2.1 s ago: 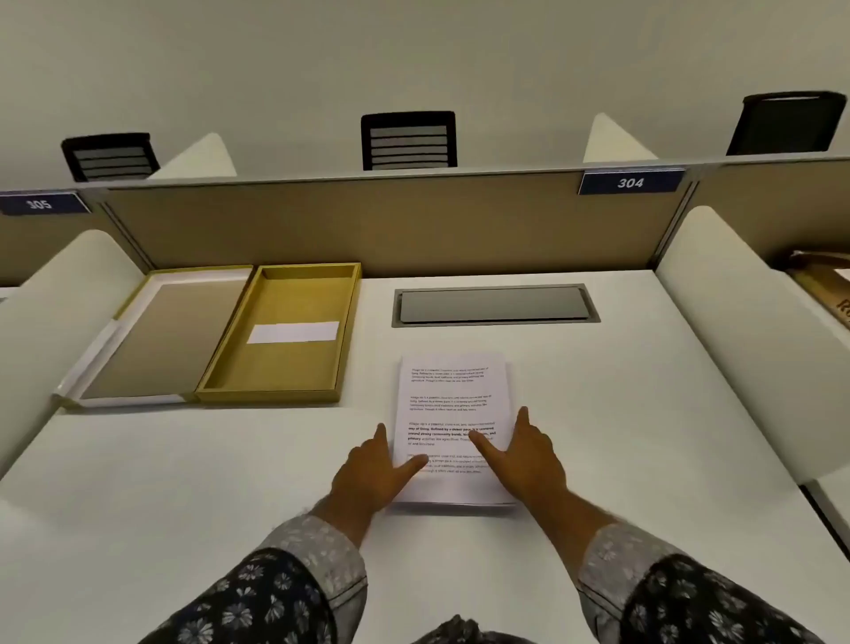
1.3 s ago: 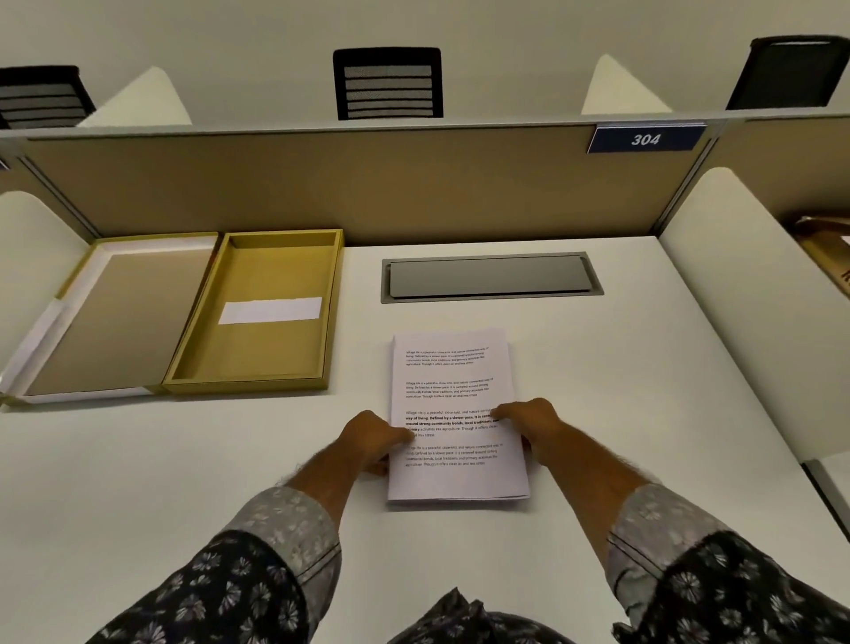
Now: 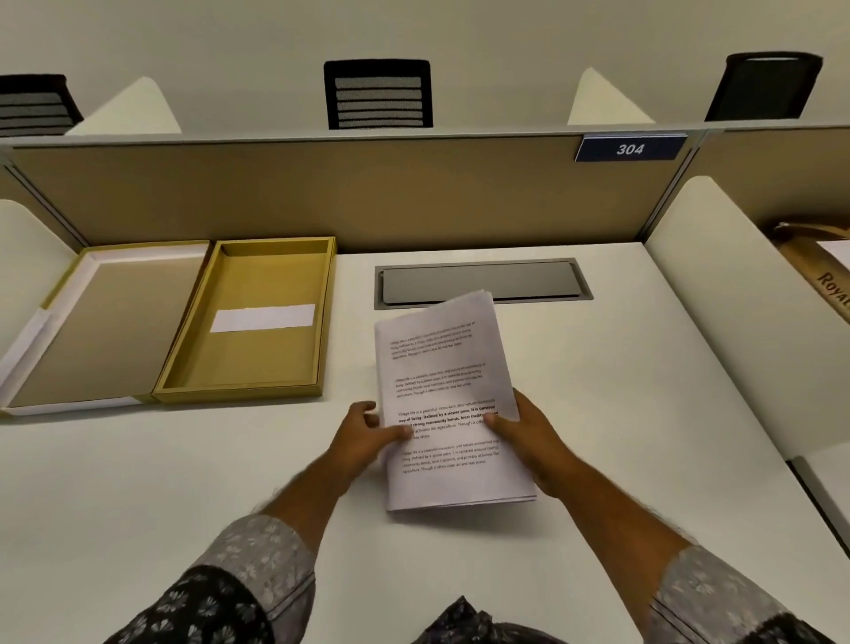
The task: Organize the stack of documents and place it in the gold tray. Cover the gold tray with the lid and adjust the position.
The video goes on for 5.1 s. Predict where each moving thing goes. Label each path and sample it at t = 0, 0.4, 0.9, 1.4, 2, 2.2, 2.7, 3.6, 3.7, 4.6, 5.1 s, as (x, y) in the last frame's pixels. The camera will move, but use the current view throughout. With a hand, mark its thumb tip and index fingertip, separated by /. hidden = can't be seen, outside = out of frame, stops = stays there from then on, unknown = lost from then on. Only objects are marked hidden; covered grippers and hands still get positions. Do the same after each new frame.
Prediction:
stack of printed white papers: (449, 404) (461, 376) (464, 408) (462, 412) (450, 400) (412, 382) (279, 341) (261, 323) (262, 321) (246, 317) (247, 313)
left hand: (410, 427)/(383, 407) (416, 394)/(404, 366) (424, 443)/(419, 410) (429, 462)/(423, 436) (421, 471)/(419, 451) (377, 454)/(372, 428) (235, 389)/(247, 373) (219, 350)/(215, 343) (220, 350)/(215, 337) (195, 371)/(180, 351) (83, 434)/(74, 424)
right hand: (484, 411)/(484, 388) (501, 404)/(505, 374) (499, 432)/(503, 393) (515, 454)/(498, 430) (499, 441)/(491, 421) (456, 438)/(449, 405) (313, 373)/(320, 352) (277, 341)/(299, 323) (281, 341)/(303, 321) (271, 362)/(286, 343) (207, 408)/(209, 397)

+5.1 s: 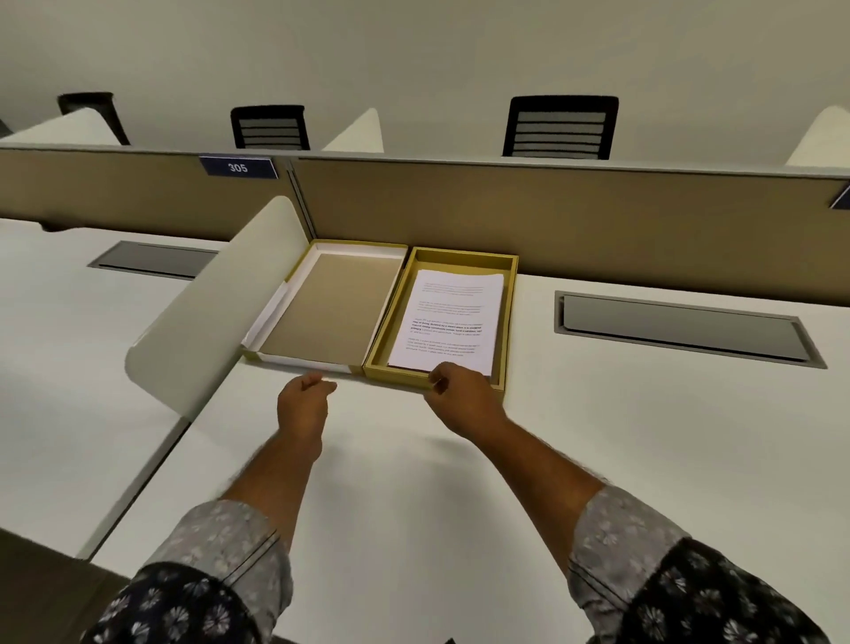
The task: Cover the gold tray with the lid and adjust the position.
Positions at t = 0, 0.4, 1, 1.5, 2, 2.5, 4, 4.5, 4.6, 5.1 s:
gold box lid with white panel: (332, 305) (332, 305) (330, 305) (333, 272) (391, 288) (409, 281) (449, 324) (452, 331) stops
left hand: (331, 388)/(322, 378) (256, 381)/(258, 378) (256, 344)/(248, 344) (288, 299)/(268, 283) (391, 339)/(379, 300) (337, 344)/(346, 348) (386, 345)/(361, 329) (428, 321)/(410, 291) (429, 321)/(410, 292) (423, 277)/(409, 261)
right hand: (432, 391)/(431, 381) (367, 389)/(371, 384) (353, 377)/(351, 374) (336, 340)/(341, 349) (399, 282)/(405, 285) (458, 300)/(452, 294) (496, 354)/(529, 345) (462, 321)/(499, 298) (459, 321)/(498, 299) (495, 288)/(509, 270)

